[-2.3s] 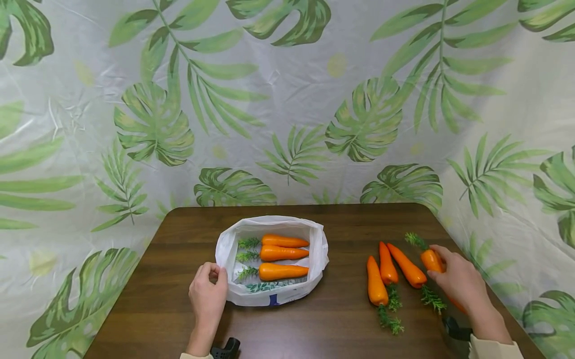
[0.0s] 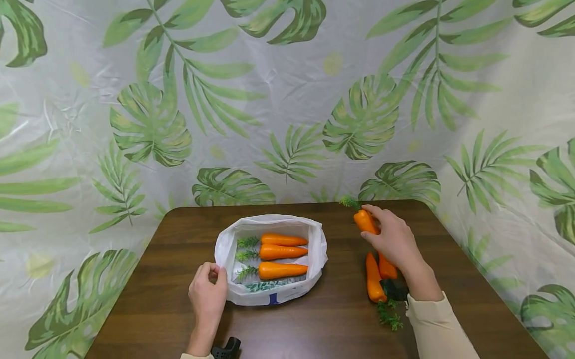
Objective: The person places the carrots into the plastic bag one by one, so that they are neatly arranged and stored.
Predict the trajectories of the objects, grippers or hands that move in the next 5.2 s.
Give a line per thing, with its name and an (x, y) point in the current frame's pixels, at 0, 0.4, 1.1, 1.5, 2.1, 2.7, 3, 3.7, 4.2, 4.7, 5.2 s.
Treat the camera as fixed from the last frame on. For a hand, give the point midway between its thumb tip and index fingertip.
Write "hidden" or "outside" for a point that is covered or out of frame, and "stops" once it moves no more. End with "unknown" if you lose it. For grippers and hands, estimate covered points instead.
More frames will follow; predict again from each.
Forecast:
orange carrot with green leaves: (371, 228) (350, 226) (317, 228) (295, 233) (272, 245) (269, 269) (272, 274) (276, 280) (278, 280) stops
right hand: (365, 219) (342, 218) (310, 222) (290, 228) (269, 240) (265, 264) (269, 270) (275, 274) (285, 275) (283, 271) (293, 258)

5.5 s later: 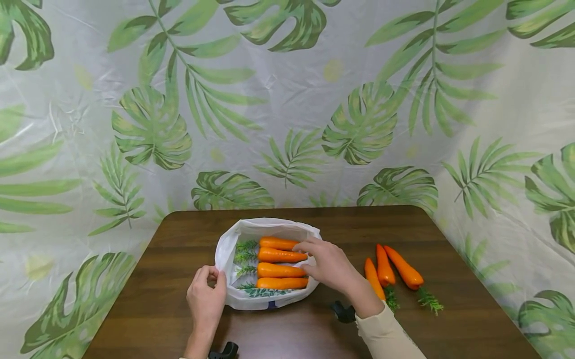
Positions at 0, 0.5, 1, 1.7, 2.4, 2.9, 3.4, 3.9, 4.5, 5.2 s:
orange carrot with green leaves: (374, 281) (374, 281) (374, 281) (370, 281) (365, 282) (358, 281) (354, 270) (346, 259) (337, 256) (312, 248)
right hand: (301, 258) (324, 258) (347, 264) (363, 274) (362, 278) (360, 282) (359, 274) (351, 264) (342, 257) (320, 249)

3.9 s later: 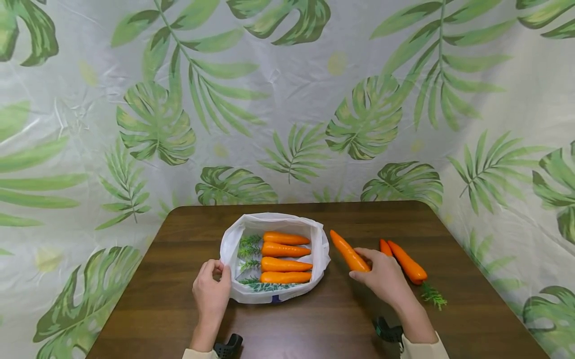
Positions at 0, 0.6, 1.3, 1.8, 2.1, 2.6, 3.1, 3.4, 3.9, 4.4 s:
orange carrot with green leaves: (349, 254) (340, 249) (316, 241) (288, 234) (275, 233) (266, 236) (267, 237) (261, 236) (263, 238) (272, 238)
right hand: (355, 260) (345, 252) (323, 244) (298, 238) (285, 235) (277, 240) (279, 238) (272, 238) (277, 238) (286, 237)

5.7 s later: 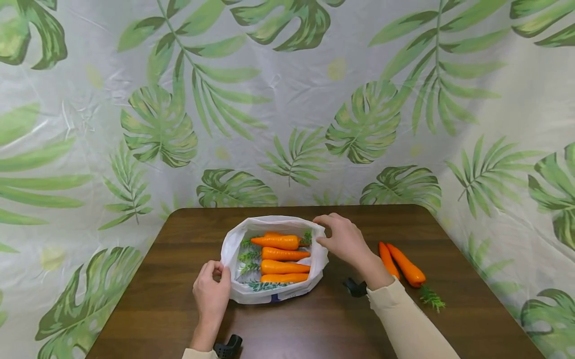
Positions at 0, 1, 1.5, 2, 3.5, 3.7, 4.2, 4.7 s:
glossy red-orange carrot: (388, 262) (388, 262) (384, 261) (380, 262) (373, 255) (370, 254) (362, 244) (348, 236)
right hand: (318, 230) (370, 249) (379, 261) (379, 265) (376, 259) (373, 257) (367, 248) (353, 241)

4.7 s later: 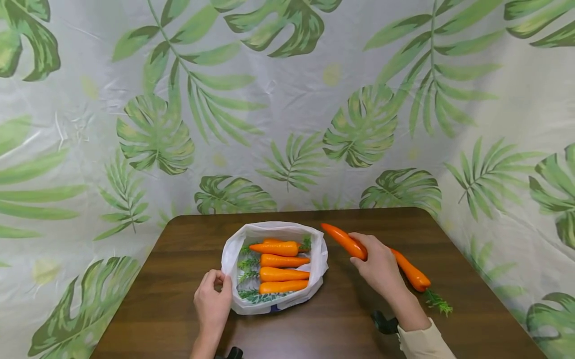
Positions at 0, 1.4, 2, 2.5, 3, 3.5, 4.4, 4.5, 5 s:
glossy red-orange carrot: (346, 242) (284, 238) (264, 247) (265, 257) (269, 262) (270, 265) stops
right hand: (353, 246) (295, 242) (277, 250) (278, 256) (284, 260) (285, 263) (314, 245) (319, 244) (344, 245)

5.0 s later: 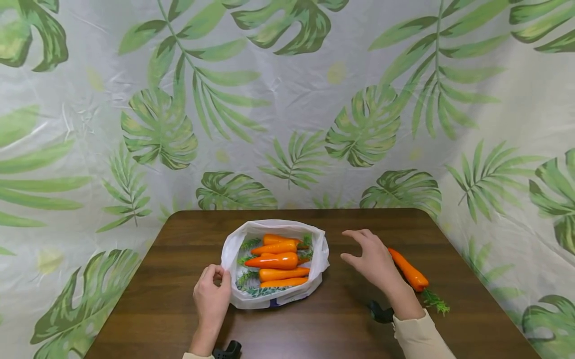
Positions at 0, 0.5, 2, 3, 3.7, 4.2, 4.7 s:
orange carrot with green leaves: (410, 271) (410, 271) (405, 266) (401, 268) (391, 266) (386, 260) (370, 256)
right hand: (345, 243) (368, 248) (410, 263) (401, 269) (399, 269) (392, 265) (379, 262)

